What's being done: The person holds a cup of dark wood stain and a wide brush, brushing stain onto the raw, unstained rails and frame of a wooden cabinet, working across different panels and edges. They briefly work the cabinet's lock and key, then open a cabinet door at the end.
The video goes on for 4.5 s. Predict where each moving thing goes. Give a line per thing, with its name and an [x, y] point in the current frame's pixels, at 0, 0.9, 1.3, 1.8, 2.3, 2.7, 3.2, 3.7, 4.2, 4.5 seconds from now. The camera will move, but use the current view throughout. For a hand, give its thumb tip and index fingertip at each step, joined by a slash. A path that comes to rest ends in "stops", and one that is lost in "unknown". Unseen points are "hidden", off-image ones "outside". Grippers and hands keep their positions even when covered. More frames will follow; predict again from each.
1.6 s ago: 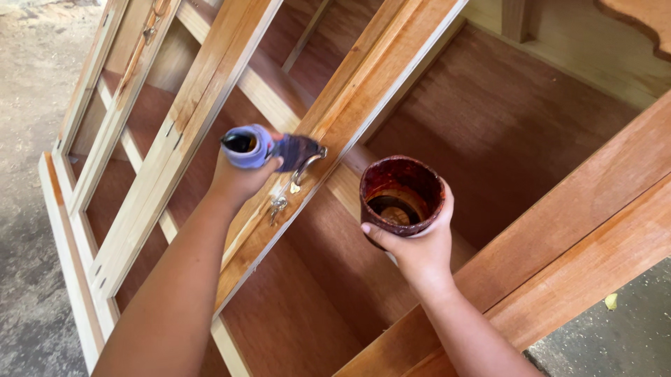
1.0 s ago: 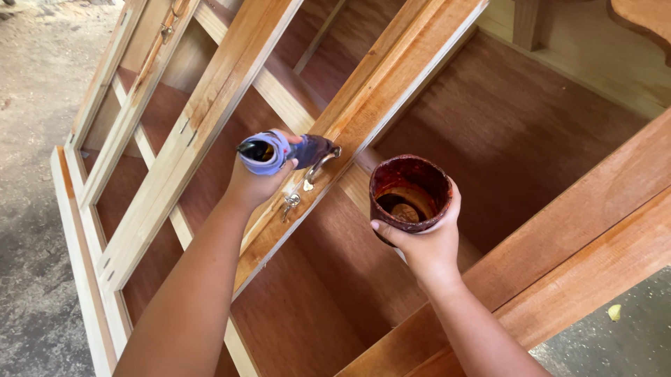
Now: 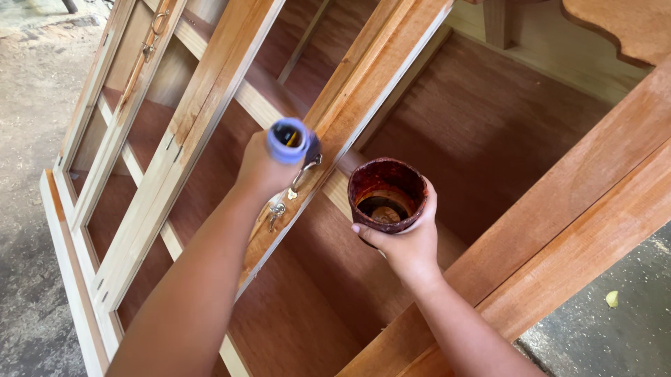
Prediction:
wide brush wrapped in a blue sock: [292, 143] [249, 183] [247, 185] [231, 179] [328, 206] [303, 184] [255, 179] [254, 184] [307, 230] [332, 202]
left hand: [312, 143]/[302, 143] [262, 189]/[263, 171] [260, 193]/[260, 175] [253, 194]/[245, 174] [321, 210]/[321, 188] [316, 180]/[309, 177] [271, 184]/[262, 169] [268, 193]/[262, 178] [319, 231]/[306, 205] [329, 199]/[322, 181]

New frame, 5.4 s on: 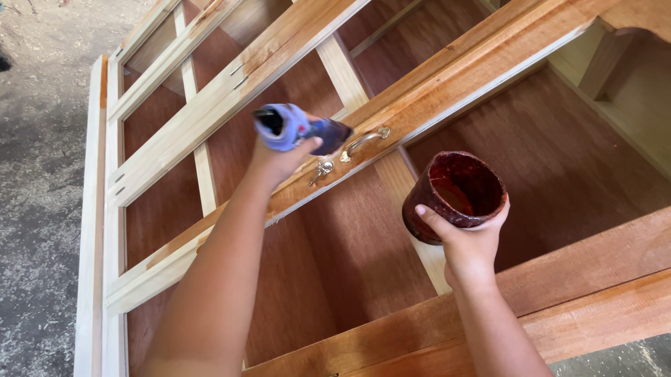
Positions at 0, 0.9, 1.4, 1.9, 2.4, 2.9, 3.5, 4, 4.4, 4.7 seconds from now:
dark red stain cup: [455, 197] [451, 198] [365, 229] [340, 244] [383, 223] [386, 231] [381, 235] [379, 233] [381, 233] [373, 234]
wide brush wrapped in a blue sock: [301, 130] [287, 130] [292, 169] [355, 184] [419, 190] [420, 198] [414, 196] [410, 194] [412, 193] [402, 190]
small metal keys on a ring: [323, 170] [323, 170] [323, 170] [320, 170] [318, 171] [319, 172] [320, 175] [325, 174] [322, 175] [273, 156]
left hand: [319, 143]/[315, 126] [300, 146]/[293, 130] [292, 189]/[290, 162] [328, 212]/[339, 189] [322, 160]/[307, 164] [320, 163]/[317, 169] [325, 166]/[321, 175] [328, 159]/[321, 176] [324, 167]/[321, 172] [281, 145]/[270, 153]
right hand: [420, 213]/[483, 179] [414, 215]/[482, 179] [356, 283]/[379, 184] [342, 296]/[344, 202] [360, 255]/[402, 195] [364, 263]/[401, 205] [363, 272]/[395, 205] [360, 269]/[394, 203] [361, 269]/[396, 204] [358, 271]/[388, 198]

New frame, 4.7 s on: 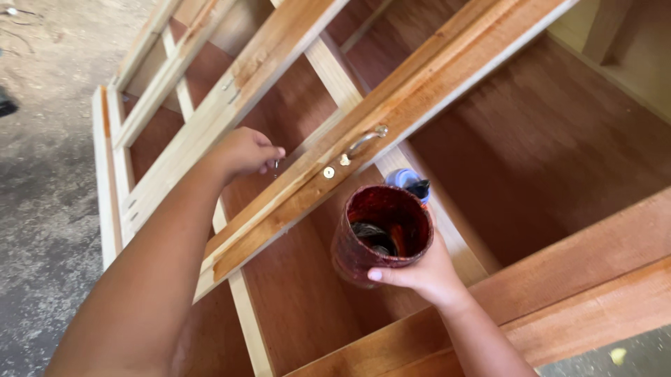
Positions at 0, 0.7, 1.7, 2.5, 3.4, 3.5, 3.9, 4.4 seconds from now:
dark red stain cup: [383, 235] [343, 268] [346, 262] [360, 253] [393, 216] [398, 216] [411, 220] [410, 222]
wide brush wrapped in a blue sock: [408, 186] [351, 207] [356, 204] [367, 194] [256, 183] [258, 171] [311, 169] [283, 172]
left hand: [282, 154]/[272, 163] [325, 176]/[333, 177] [360, 186]/[371, 183] [362, 220]/[372, 205] [273, 175]/[259, 182] [273, 171]/[266, 167] [323, 175]/[320, 159] [301, 177]/[297, 165]
right hand: [372, 275]/[395, 196] [348, 322]/[342, 214] [351, 315]/[353, 204] [364, 297]/[369, 206] [371, 247]/[396, 195] [378, 243]/[403, 195] [391, 248]/[414, 203] [388, 252]/[411, 205]

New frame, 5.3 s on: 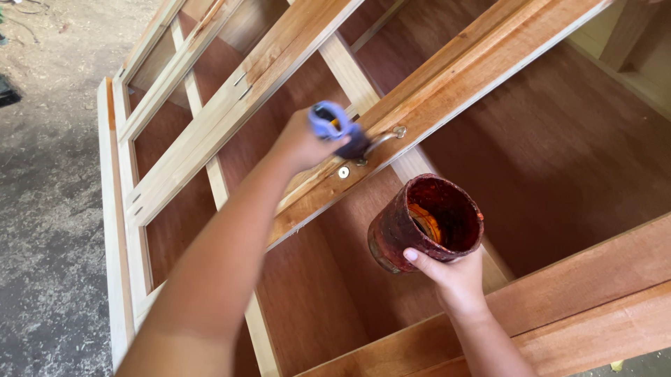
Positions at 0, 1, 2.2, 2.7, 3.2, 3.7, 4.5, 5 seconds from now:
wide brush wrapped in a blue sock: [339, 130] [316, 165] [310, 185] [289, 176] [361, 100] [384, 89] [295, 175] [327, 155]
left hand: [349, 141]/[345, 128] [329, 168]/[324, 167] [322, 192]/[319, 182] [301, 182]/[292, 172] [374, 112]/[368, 96] [397, 103]/[391, 89] [303, 180]/[296, 175] [343, 158]/[337, 154]

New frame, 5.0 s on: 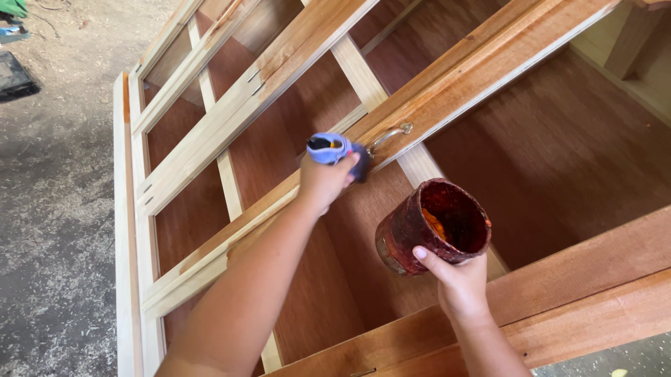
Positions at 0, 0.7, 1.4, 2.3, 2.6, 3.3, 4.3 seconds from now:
dark red stain cup: [433, 226] [421, 225] [412, 236] [390, 249] [398, 244] [413, 233] [403, 235]
wide brush wrapped in a blue sock: [339, 154] [248, 229] [307, 164] [371, 157] [375, 132] [396, 246] [382, 259]
left hand: [355, 157]/[349, 153] [259, 223]/[247, 219] [317, 164]/[312, 164] [379, 164]/[375, 154] [365, 119]/[358, 104] [389, 289]/[400, 244] [388, 205]/[401, 204]
right hand: [417, 251]/[441, 212] [404, 249]/[430, 207] [393, 264]/[416, 218] [379, 290]/[388, 221] [381, 282]/[403, 218] [390, 266]/[416, 211] [392, 276]/[403, 213]

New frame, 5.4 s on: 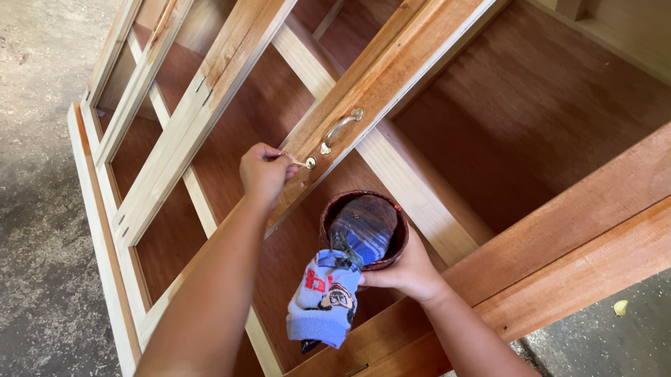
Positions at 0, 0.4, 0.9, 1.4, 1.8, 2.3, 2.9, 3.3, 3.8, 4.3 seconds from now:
dark red stain cup: [364, 231] [364, 230] [367, 229] [362, 229] [350, 232] [326, 236] [334, 230] [330, 240] [332, 233] [353, 220]
wide brush wrapped in a blue sock: [342, 263] [342, 261] [341, 261] [335, 256] [300, 241] [307, 244] [249, 202] [244, 220] [231, 219] [196, 221]
left hand: [288, 155]/[285, 155] [298, 156]/[291, 163] [309, 159]/[302, 167] [287, 246]/[314, 163] [315, 265]/[332, 223] [307, 263]/[305, 248] [252, 191]/[255, 196] [253, 216]/[251, 202] [213, 209]/[233, 199] [190, 215]/[195, 213]
right hand: [357, 280]/[366, 208] [357, 278]/[367, 207] [357, 277]/[370, 204] [351, 272]/[366, 203] [332, 281]/[348, 205] [305, 288]/[323, 206] [312, 270]/[338, 195] [310, 280]/[333, 205] [312, 271]/[334, 202] [330, 251]/[358, 195]

